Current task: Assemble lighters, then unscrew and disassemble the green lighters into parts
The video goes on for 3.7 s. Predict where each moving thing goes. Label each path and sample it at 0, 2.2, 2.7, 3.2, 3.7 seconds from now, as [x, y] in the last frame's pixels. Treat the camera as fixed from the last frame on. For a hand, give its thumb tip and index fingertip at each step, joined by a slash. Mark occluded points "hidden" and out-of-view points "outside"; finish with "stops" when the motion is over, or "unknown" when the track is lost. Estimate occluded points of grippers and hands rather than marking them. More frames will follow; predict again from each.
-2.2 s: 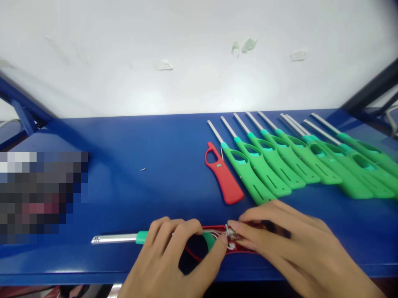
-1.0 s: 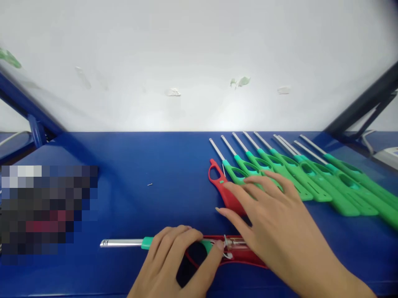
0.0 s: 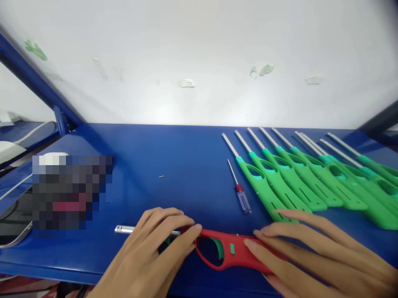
red lighter with metal nozzle: [210, 250] [224, 271] [223, 268] [197, 234] [189, 230]
red lighter casing half: [236, 251] [252, 276] [253, 270] [220, 245] hidden
left hand: [181, 238]/[201, 231] [182, 260]/[208, 243] [188, 268]/[205, 236] [166, 240]/[183, 224] [151, 224]/[172, 205]

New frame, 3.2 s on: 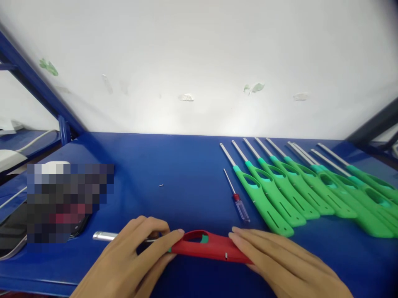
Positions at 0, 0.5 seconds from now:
red lighter with metal nozzle: [196, 243] [187, 239]
left hand: [165, 250]/[182, 234] [150, 233]/[171, 213]
right hand: [268, 265]/[232, 241] [251, 217]/[231, 202]

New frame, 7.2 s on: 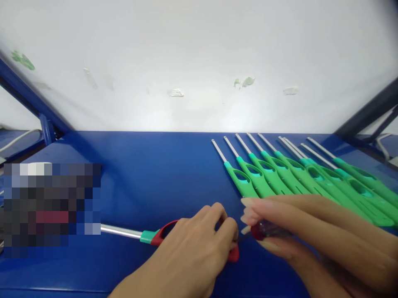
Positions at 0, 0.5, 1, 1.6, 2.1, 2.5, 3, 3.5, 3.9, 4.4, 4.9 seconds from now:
red lighter with metal nozzle: [171, 234] [176, 237] [181, 239] [183, 232] stops
small screwdriver with clear handle: hidden hidden [257, 234] [259, 222] [264, 225] [260, 225] [261, 218] [263, 222] stops

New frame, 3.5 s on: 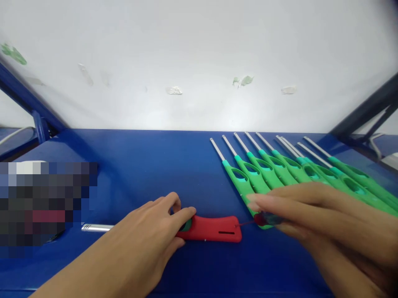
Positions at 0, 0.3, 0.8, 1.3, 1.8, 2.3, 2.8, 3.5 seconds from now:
right hand: [280, 210]/[251, 197] [273, 220]/[249, 192] [273, 216]/[252, 200] unknown

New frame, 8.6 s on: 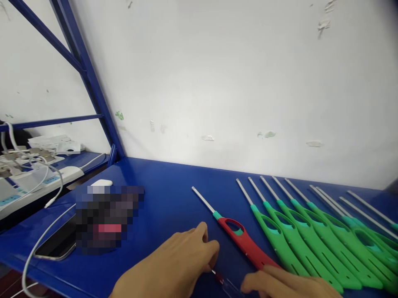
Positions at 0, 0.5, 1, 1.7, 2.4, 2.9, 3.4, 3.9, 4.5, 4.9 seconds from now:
red lighter with metal nozzle: [236, 233] [237, 234] [221, 241] [210, 254] [211, 256] [211, 261] stops
small screwdriver with clear handle: [220, 278] [268, 267] [339, 250] [310, 248] [305, 253] [304, 261] [307, 261] [305, 263] stops
left hand: [195, 264]/[211, 274] [234, 263]/[248, 264] [220, 252]/[239, 242] [215, 258]/[227, 252] [211, 261]/[226, 255] [214, 263]/[226, 262] [213, 260]/[226, 260] stops

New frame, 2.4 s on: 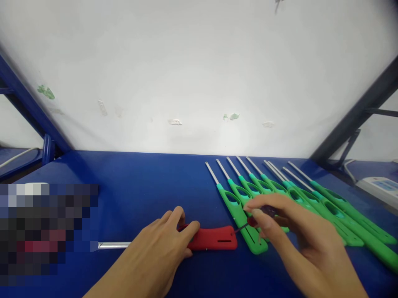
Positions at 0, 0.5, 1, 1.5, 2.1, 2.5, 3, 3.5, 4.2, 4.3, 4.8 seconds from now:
small screwdriver with clear handle: [252, 221] [250, 228] [252, 228] [250, 231] [250, 232] [248, 232] [249, 228] [247, 227] [248, 227] [248, 232] [249, 225]
right hand: [252, 213]/[245, 208] [255, 224]/[242, 216] [257, 220]/[248, 216] [255, 227]/[246, 228] [249, 231]/[244, 235] [250, 231]/[241, 229] [253, 222]/[239, 217] [252, 224]/[238, 214] [256, 228]/[245, 219] [247, 227]/[242, 213] [264, 222]/[251, 214]

